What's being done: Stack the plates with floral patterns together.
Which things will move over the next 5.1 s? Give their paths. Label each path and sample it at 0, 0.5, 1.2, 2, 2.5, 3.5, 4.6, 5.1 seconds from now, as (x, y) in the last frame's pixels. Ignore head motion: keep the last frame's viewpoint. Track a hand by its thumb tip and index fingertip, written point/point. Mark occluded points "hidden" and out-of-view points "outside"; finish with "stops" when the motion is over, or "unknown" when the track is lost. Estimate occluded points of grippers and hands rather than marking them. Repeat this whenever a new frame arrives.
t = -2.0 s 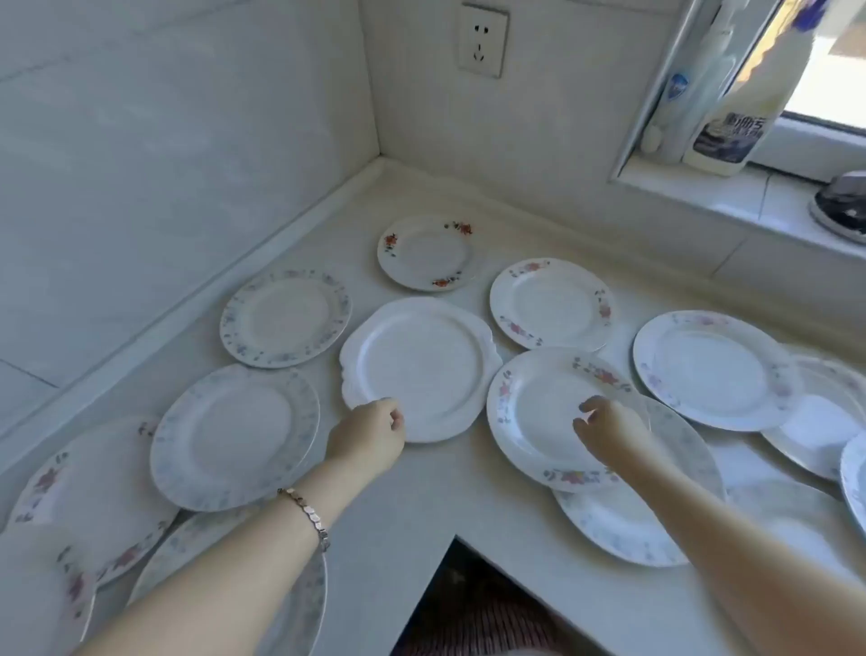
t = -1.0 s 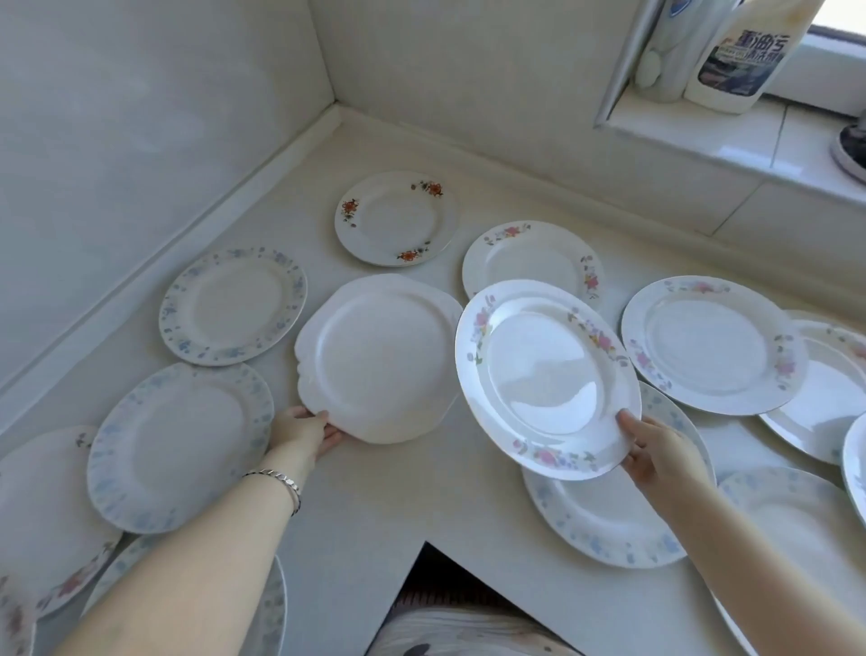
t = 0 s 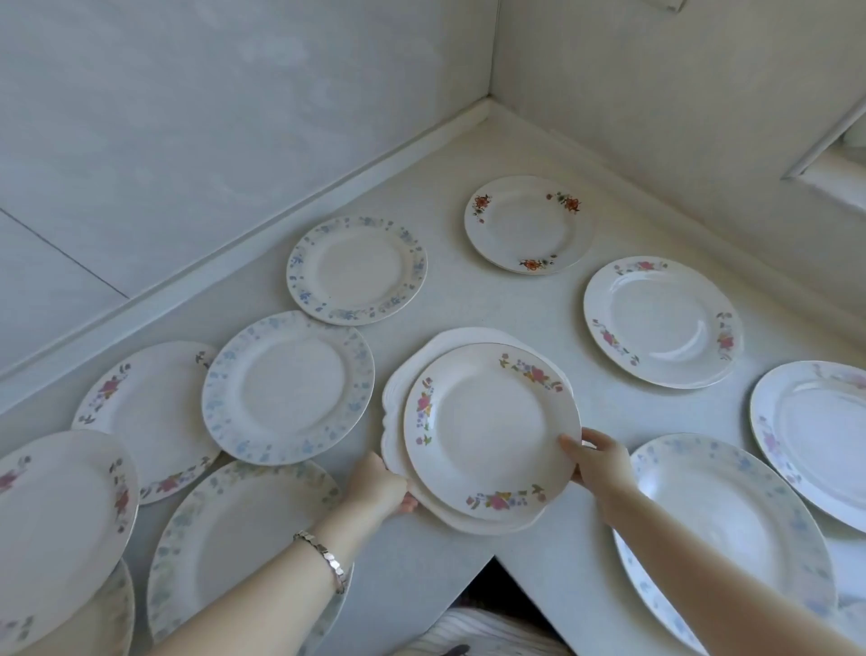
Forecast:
white scalloped platter: (474, 430) (478, 431) (489, 460) stops
pink floral plate: (492, 430) (474, 424) (492, 441) (502, 459) (502, 459) hidden hidden hidden
blue patterned plate: (356, 269) (356, 269) (356, 269) (357, 270) (464, 348) (490, 442) hidden (499, 365)
blue patterned plate: (288, 387) (288, 387) (288, 387) (301, 394) (286, 399) (287, 362) (509, 453) (490, 462)
left hand: (401, 482)/(400, 475) (411, 465)/(409, 447) (389, 439)/(373, 415) (243, 371)/(230, 373) (229, 371)/(216, 377) (221, 366)/(208, 375) (438, 421)/(415, 432) (428, 437)/(389, 453)
right hand: (564, 437)/(560, 432) (547, 432)/(558, 434) (562, 439)/(589, 414) (378, 304)/(385, 300) (520, 386)/(515, 374) (550, 484)/(563, 487) (582, 469)/(592, 463) (562, 473)/(576, 477)

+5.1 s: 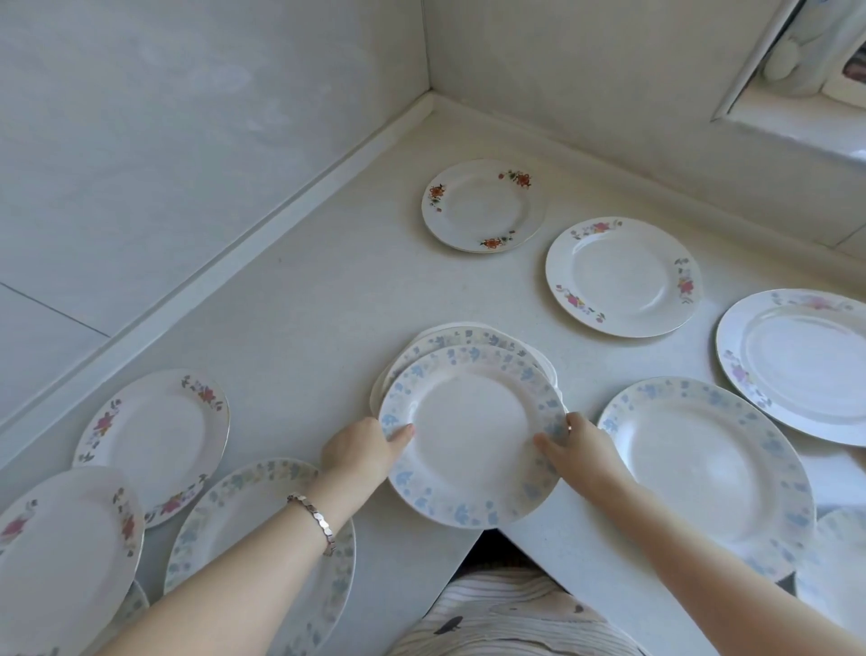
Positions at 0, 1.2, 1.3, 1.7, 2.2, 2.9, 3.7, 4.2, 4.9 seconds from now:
blue patterned plate: (472, 434) (472, 410) (474, 411) (474, 411) (474, 411) hidden hidden hidden hidden
blue-green patterned plate: (260, 565) (260, 565) (260, 565) (260, 565) (249, 585) (415, 464) (481, 424) (473, 412) (438, 363)
pink floral plate: (57, 565) (57, 565) (57, 565) (57, 565) (64, 564) (223, 423) (326, 387) (322, 405) (498, 432)
left hand: (409, 419)/(376, 442) (386, 421)/(363, 404) (351, 449)/(345, 437) (130, 648)/(143, 623) (58, 635)/(34, 644) (171, 520)/(155, 503) (294, 459)/(287, 441) (289, 479)/(286, 459) (436, 468)/(436, 468)
right hand: (539, 432)/(554, 434) (502, 414)/(518, 367) (441, 439)/(438, 406) (301, 534)/(336, 490) (293, 540)/(311, 526) (488, 465)/(517, 438) (539, 417)/(564, 420) (503, 415)/(538, 366) (562, 400)/(572, 385)

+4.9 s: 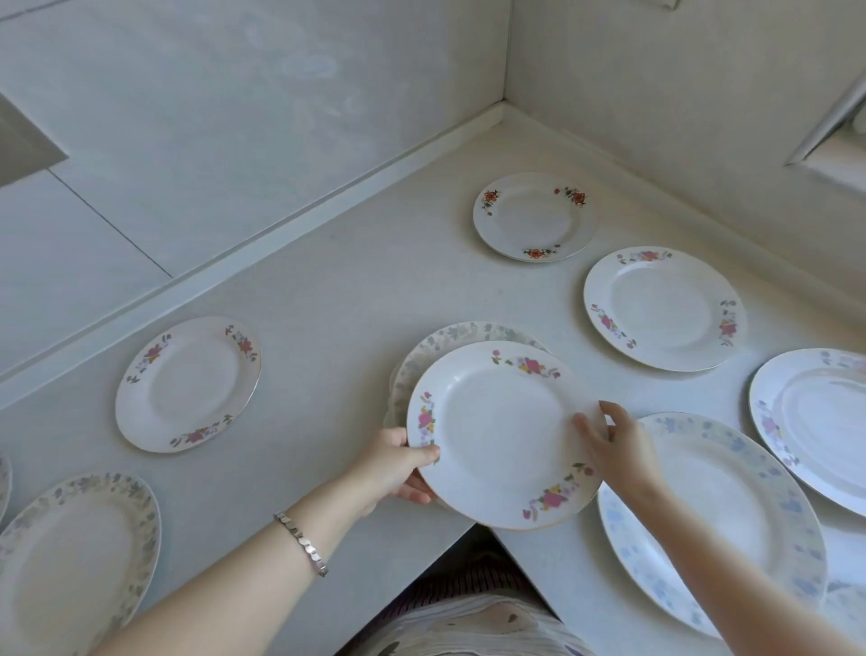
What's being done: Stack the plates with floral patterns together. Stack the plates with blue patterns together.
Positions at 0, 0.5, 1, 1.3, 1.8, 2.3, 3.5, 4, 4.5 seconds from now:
pink floral plate: (506, 433) (487, 415) (486, 410) (490, 409) (524, 411) stops
pink floral plate: (188, 383) (188, 383) (188, 383) (188, 383) (188, 383) (186, 379) (377, 340) (536, 279) (558, 290)
blue-green patterned plate: (70, 571) (70, 571) (70, 571) (70, 571) (70, 571) (89, 574) (126, 480) (410, 399) (462, 406)
left hand: (439, 449)/(439, 449) (421, 431)/(396, 445) (418, 428)/(415, 386) (416, 428)/(392, 390) (109, 536)/(128, 527) (65, 508)/(74, 482) (79, 408)/(49, 411) (340, 368)/(335, 374) (399, 375)/(381, 390)
right hand: (576, 412)/(588, 401) (556, 393)/(574, 379) (540, 395)/(567, 364) (525, 402)/(545, 358) (232, 444)/(241, 446) (185, 409)/(205, 410) (413, 385)/(409, 373) (583, 338)/(586, 324) (604, 342)/(606, 327)

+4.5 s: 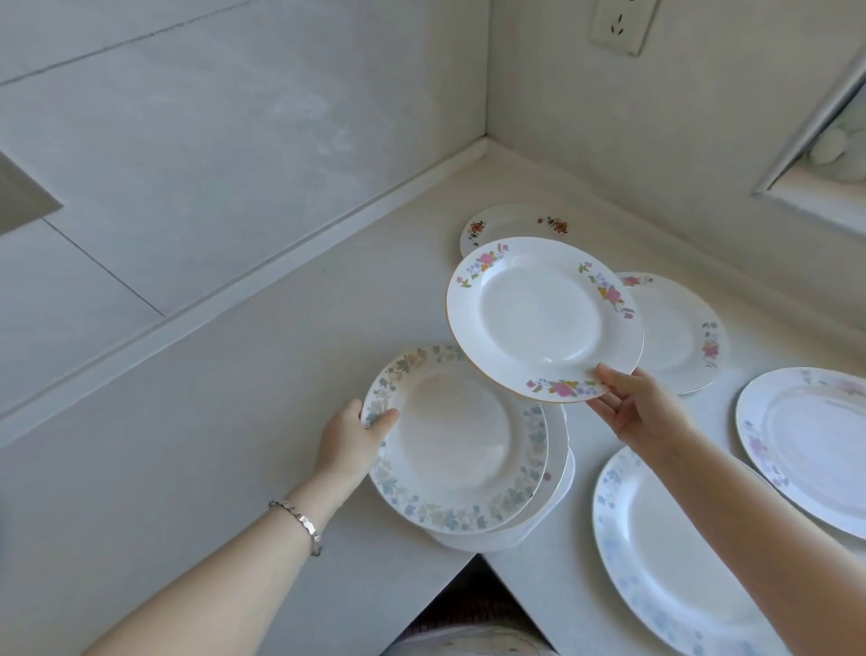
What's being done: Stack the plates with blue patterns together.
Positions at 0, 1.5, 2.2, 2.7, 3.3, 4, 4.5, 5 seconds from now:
pink floral plate: (544, 319) (500, 440) (477, 436) (466, 425) stops
blue-green patterned plate: (455, 438) (407, 421) hidden hidden hidden hidden hidden hidden
blue patterned plate: outside outside outside outside outside outside outside (199, 497)
blue patterned plate: outside outside outside outside outside outside outside (38, 433)
left hand: (392, 409)/(374, 425) (401, 433)/(403, 402) (394, 416)/(398, 401) (344, 450)/(350, 439) outside outside outside outside
right hand: (590, 371)/(591, 357) (563, 458)/(576, 481) (541, 398)/(554, 390) (417, 427)/(407, 422) outside outside (106, 589)/(81, 583) (300, 493)/(291, 465)

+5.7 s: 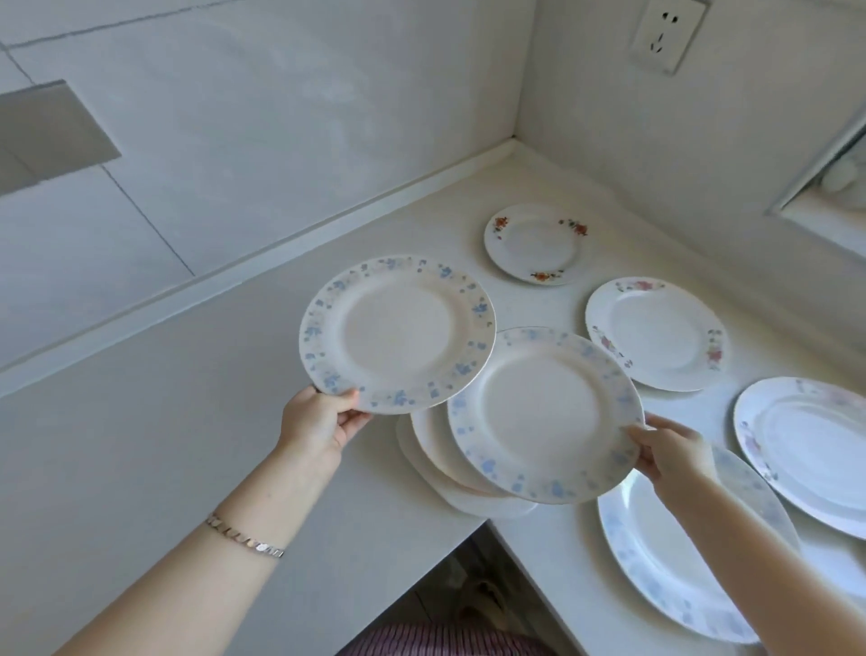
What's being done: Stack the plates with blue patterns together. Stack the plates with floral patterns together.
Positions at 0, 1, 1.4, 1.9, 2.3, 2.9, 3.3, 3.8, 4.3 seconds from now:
blue patterned plate: (545, 414) (498, 408) (496, 426) hidden hidden hidden hidden hidden hidden
blue patterned plate: (396, 333) (392, 311) (444, 348) (496, 431) (487, 429) (480, 426) (447, 434) stops
pink floral plate: (658, 333) (658, 333) (658, 333) (658, 333) (658, 333) (658, 333) (658, 333) (657, 335) (686, 344)
left hand: (358, 396)/(355, 376) (364, 361)/(362, 342) (389, 382)/(398, 357) (425, 431)/(426, 422) (422, 421)/(406, 409) (426, 350)/(403, 355) (506, 275)/(506, 272) (529, 263)/(525, 269) (519, 249)/(513, 243)
right hand: (629, 438)/(628, 419) (525, 413)/(562, 376) (576, 354)/(568, 353) (569, 417)/(587, 406) (561, 411)/(587, 394) (568, 385)/(572, 382) (660, 369)/(653, 392) (662, 358)/(661, 367) (718, 376)/(721, 367)

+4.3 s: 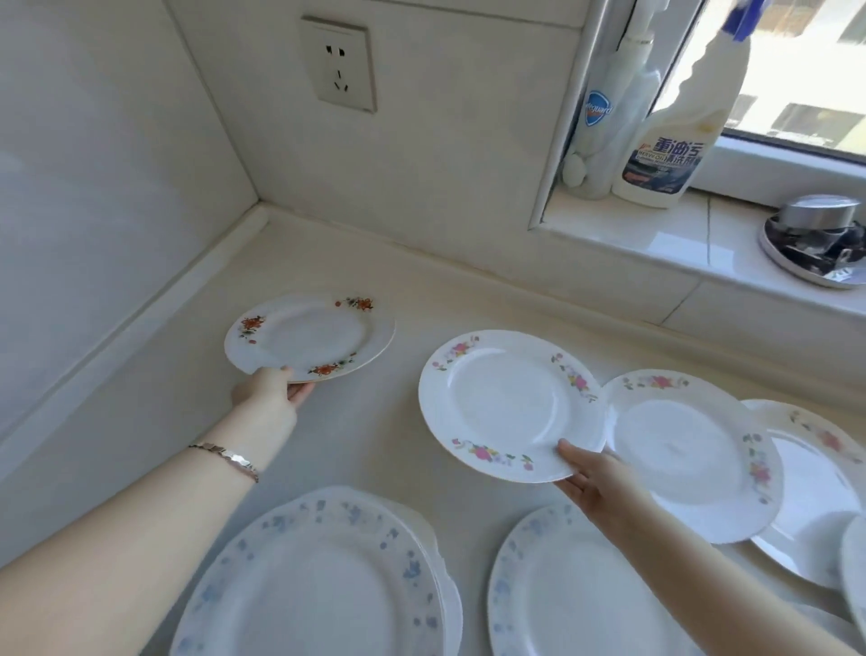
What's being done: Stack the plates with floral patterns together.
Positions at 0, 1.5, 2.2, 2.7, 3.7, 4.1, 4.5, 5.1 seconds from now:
red-orange floral plate: (310, 334) outside outside hidden hidden hidden hidden hidden
pink floral plate: (514, 404) (439, 538) outside outside outside outside stops
blue patterned plate: (589, 602) (589, 602) (589, 602) (589, 602) (589, 602) (589, 602) (589, 602) (551, 610)
left hand: (292, 373)/(286, 361) outside outside/(175, 630) outside/(175, 626) outside/(221, 621) (320, 528)/(336, 508) (536, 571)/(502, 538) (502, 527)/(492, 541)
right hand: (553, 447)/(553, 428) (512, 579)/(505, 538) (421, 639)/(439, 616) (398, 633)/(442, 588) (404, 584)/(405, 550) (480, 579)/(477, 585) (783, 655)/(763, 643) (704, 507)/(688, 507)

